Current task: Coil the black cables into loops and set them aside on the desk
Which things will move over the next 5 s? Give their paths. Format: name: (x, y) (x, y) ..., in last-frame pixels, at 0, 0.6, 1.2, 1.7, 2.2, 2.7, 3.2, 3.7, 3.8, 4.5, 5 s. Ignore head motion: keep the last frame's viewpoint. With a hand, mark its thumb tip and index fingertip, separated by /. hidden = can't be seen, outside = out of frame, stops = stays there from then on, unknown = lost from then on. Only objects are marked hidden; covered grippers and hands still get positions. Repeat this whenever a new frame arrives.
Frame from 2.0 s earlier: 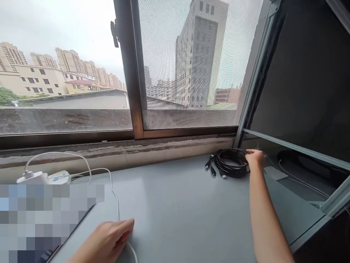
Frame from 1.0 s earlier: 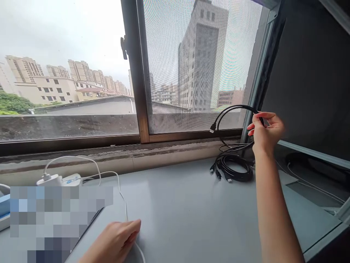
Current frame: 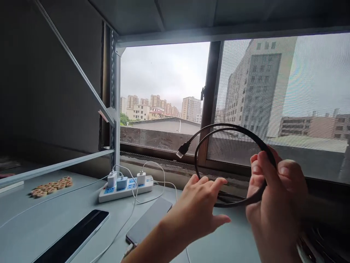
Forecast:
black HDMI cable: (231, 162) (200, 195) (221, 205) (206, 177) (217, 197) (210, 185) (204, 184) (221, 195) (222, 198) (218, 197) (220, 181)
left hand: (235, 226)/(226, 192) (197, 160)/(193, 175) (210, 165)/(219, 198) (208, 163)/(213, 171) (218, 169)/(215, 200) (211, 163)/(209, 185) (207, 163)/(200, 173) (210, 168)/(204, 158) (218, 178)/(214, 167) (205, 159)/(189, 181) (182, 146)/(190, 154)
right hand: (258, 155)/(271, 179) (220, 162)/(220, 158) (207, 166)/(205, 188) (217, 161)/(208, 155) (214, 178)/(216, 162) (216, 166)/(218, 177) (212, 171)/(210, 154) (219, 173)/(212, 162) (221, 170)/(214, 160) (225, 160)/(224, 159) (274, 148)/(275, 149)

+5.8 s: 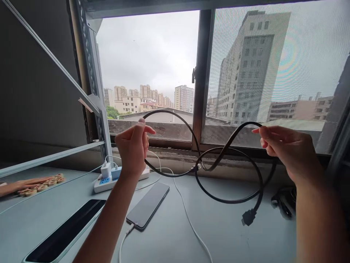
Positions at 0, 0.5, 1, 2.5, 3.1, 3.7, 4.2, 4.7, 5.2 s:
black HDMI cable: (216, 161) (220, 177) (209, 179) (213, 159) (196, 173) (203, 148) (209, 174) (181, 169) (176, 173)
left hand: (145, 119)/(154, 135) (190, 145)/(186, 155) (199, 158)/(193, 154) (159, 123)/(153, 148) (190, 142)/(172, 148) (129, 112)/(132, 125) (201, 153)/(188, 156) (189, 142)/(175, 147) (187, 138)/(188, 134)
right hand: (257, 129)/(254, 132) (244, 128)/(244, 130) (236, 127)/(232, 129) (250, 127)/(251, 134) (218, 134)/(219, 131) (267, 133)/(261, 138) (227, 132)/(225, 135) (189, 173)/(192, 177) (154, 200)/(168, 210)

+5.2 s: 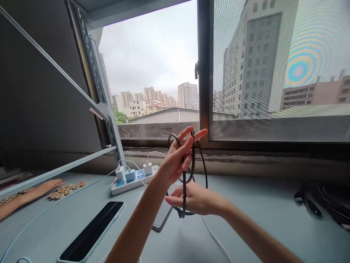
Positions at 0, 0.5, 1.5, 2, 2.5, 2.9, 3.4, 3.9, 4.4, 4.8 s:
black HDMI cable: (188, 174) (191, 156) (221, 147) (227, 160) (212, 176) (229, 186) (220, 143) (224, 159) (220, 160) (213, 160)
left hand: (196, 137)/(196, 133) (172, 125)/(176, 136) (147, 120)/(152, 131) (160, 127)/(149, 147) (183, 141)/(172, 160) (201, 152)/(194, 181) (170, 129)/(152, 146) (187, 135)/(187, 149) (196, 142)/(184, 151) (190, 132)/(169, 146)
right hand: (168, 201)/(183, 211) (205, 145)/(204, 157) (274, 122)/(269, 128) (280, 118)/(258, 115) (267, 125)/(260, 106) (248, 127)/(243, 119) (299, 118)/(305, 113) (293, 108)/(295, 108) (265, 114)/(267, 113) (223, 148)/(220, 137)

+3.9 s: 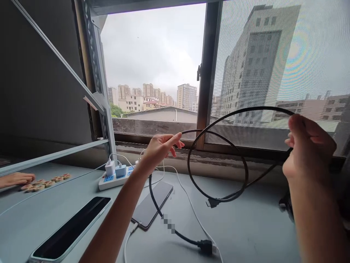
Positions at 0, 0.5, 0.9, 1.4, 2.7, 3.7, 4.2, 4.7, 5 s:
black HDMI cable: (219, 161) (215, 161) (209, 161) (236, 157) (231, 144) (196, 160) (216, 169) (227, 149) (230, 140)
left hand: (185, 134)/(183, 149) (193, 141)/(180, 150) (189, 131)/(166, 144) (209, 151)/(202, 162) (215, 162)/(213, 164) (182, 144)/(189, 145) (195, 142)/(197, 145) (211, 166)/(214, 196) (220, 164)/(236, 182)
right hand: (286, 119)/(287, 119) (260, 121)/(262, 121) (219, 150)/(216, 140) (270, 121)/(268, 111) (262, 125)/(263, 120) (203, 151)/(209, 130) (219, 146)/(212, 134) (238, 134)/(238, 119) (241, 145)/(251, 118)

